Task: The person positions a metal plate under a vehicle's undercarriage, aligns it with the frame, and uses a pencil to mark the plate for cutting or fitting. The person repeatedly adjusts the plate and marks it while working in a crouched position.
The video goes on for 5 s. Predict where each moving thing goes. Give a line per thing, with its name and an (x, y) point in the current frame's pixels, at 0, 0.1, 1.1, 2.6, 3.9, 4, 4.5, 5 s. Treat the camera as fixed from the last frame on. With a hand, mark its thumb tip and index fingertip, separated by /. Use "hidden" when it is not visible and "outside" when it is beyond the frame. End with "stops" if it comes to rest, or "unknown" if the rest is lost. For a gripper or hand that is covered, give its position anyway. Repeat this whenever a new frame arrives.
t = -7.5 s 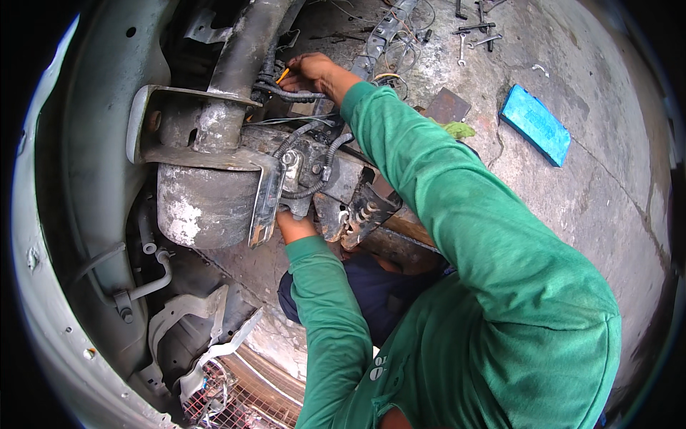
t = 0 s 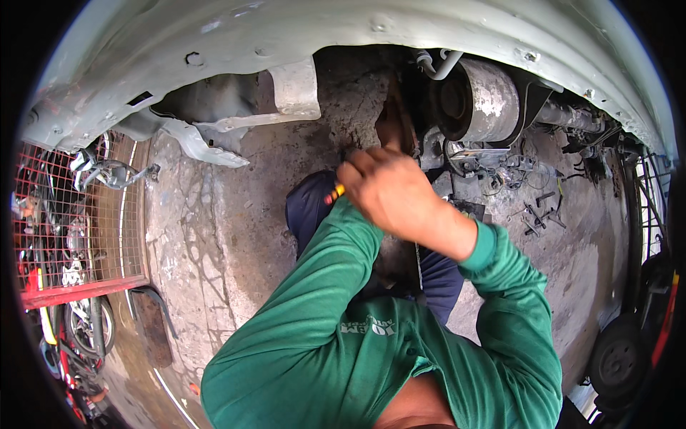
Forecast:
yellow pencil: (338, 192) (367, 242) (417, 241) (403, 176) (405, 262) (418, 242) (410, 234) (407, 241)
rusty Z-shaped metal plate: hidden (415, 171) (406, 199) (414, 212) (412, 207) (412, 203) (404, 190) (397, 178)
right hand: (358, 172)/(360, 165) (373, 249)/(373, 232) (413, 242)/(423, 241) (408, 178)/(406, 159) (410, 270)/(413, 252) (420, 252)/(429, 237) (411, 243)/(419, 236) (406, 250)/(413, 243)

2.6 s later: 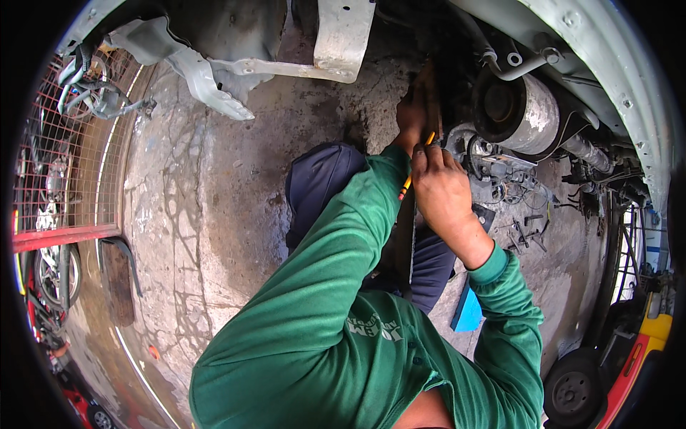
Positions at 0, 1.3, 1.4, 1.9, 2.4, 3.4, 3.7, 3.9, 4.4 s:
yellow pencil: (416, 167) (405, 258) (413, 238) (401, 228) (399, 235) (382, 249) (380, 248) (382, 251) (373, 249)
rusty Z-shaped metal plate: (408, 206) (407, 201) (412, 197) (403, 182) (401, 168) (354, 168) (351, 164) (349, 161) (342, 162)
left hand: (417, 83)/(420, 87) (414, 83)/(415, 88) (419, 84)/(420, 89) (405, 80)/(412, 89) (416, 87)/(416, 85) (388, 102)/(388, 97) (386, 99)/(384, 93) (383, 93)/(380, 88) (382, 97)/(377, 94)
right hand: (421, 171)/(423, 151) (408, 267)/(415, 249) (414, 249)/(426, 235) (401, 237)/(410, 231) (396, 244)/(405, 238) (360, 255)/(367, 246) (360, 252)/(367, 246) (359, 254)/(367, 249) (347, 255)/(350, 240)

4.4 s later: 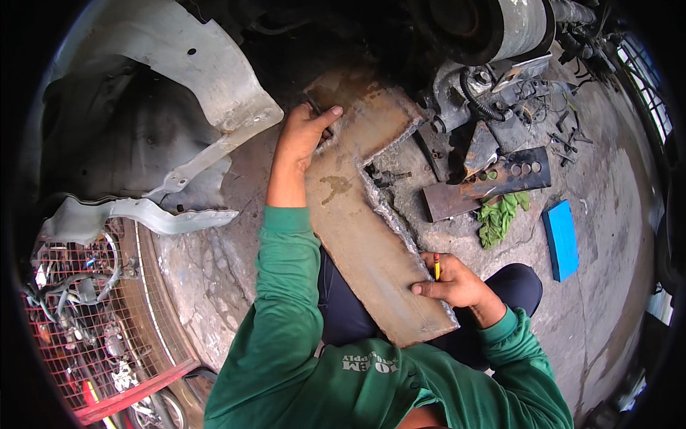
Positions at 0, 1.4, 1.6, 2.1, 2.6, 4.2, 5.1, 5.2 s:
yellow pencil: (436, 269) (458, 272) (454, 273) (440, 273) (439, 278) (438, 278) (442, 268) (442, 269)
left hand: (341, 108)/(335, 109) (260, 190)/(300, 161) (262, 202)/(298, 169) (274, 179)/(305, 155) (274, 181)/(304, 157) (278, 177)/(306, 163) (286, 185)/(305, 161) (286, 186)/(305, 162)
right hand: (412, 293)/(407, 274) (423, 295)/(419, 282) (417, 295)/(418, 285) (403, 292)/(406, 283) (404, 300)/(400, 282) (407, 303)/(406, 284) (406, 293)/(408, 276) (405, 294)/(407, 276)

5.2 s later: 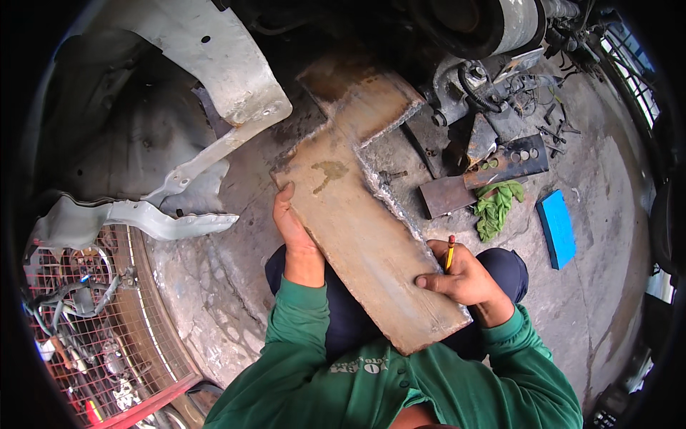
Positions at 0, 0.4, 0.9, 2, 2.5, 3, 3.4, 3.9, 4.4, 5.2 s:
left hand: (287, 184)/(304, 160) (286, 204)/(304, 171) (285, 191)/(309, 165) stops

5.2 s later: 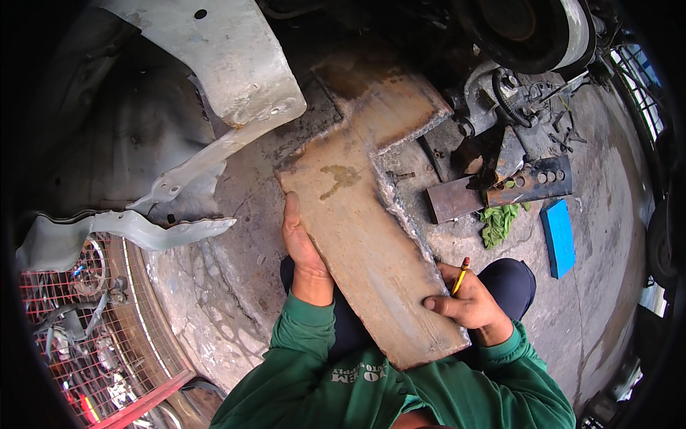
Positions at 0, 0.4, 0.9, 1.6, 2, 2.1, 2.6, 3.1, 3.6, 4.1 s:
yellow pencil: (460, 279) (461, 279) (462, 273) (547, 206) (514, 178) (496, 169) (488, 166) (496, 162) (438, 220) (436, 221)
right hand: (423, 304)/(424, 292) (423, 305)/(422, 290) (433, 285)/(429, 281) (545, 235)/(546, 202) (497, 170)/(498, 156) (484, 167)/(485, 150) (474, 155)/(476, 141) (482, 150)/(481, 138) (422, 246)/(421, 226) (418, 246)/(418, 232)

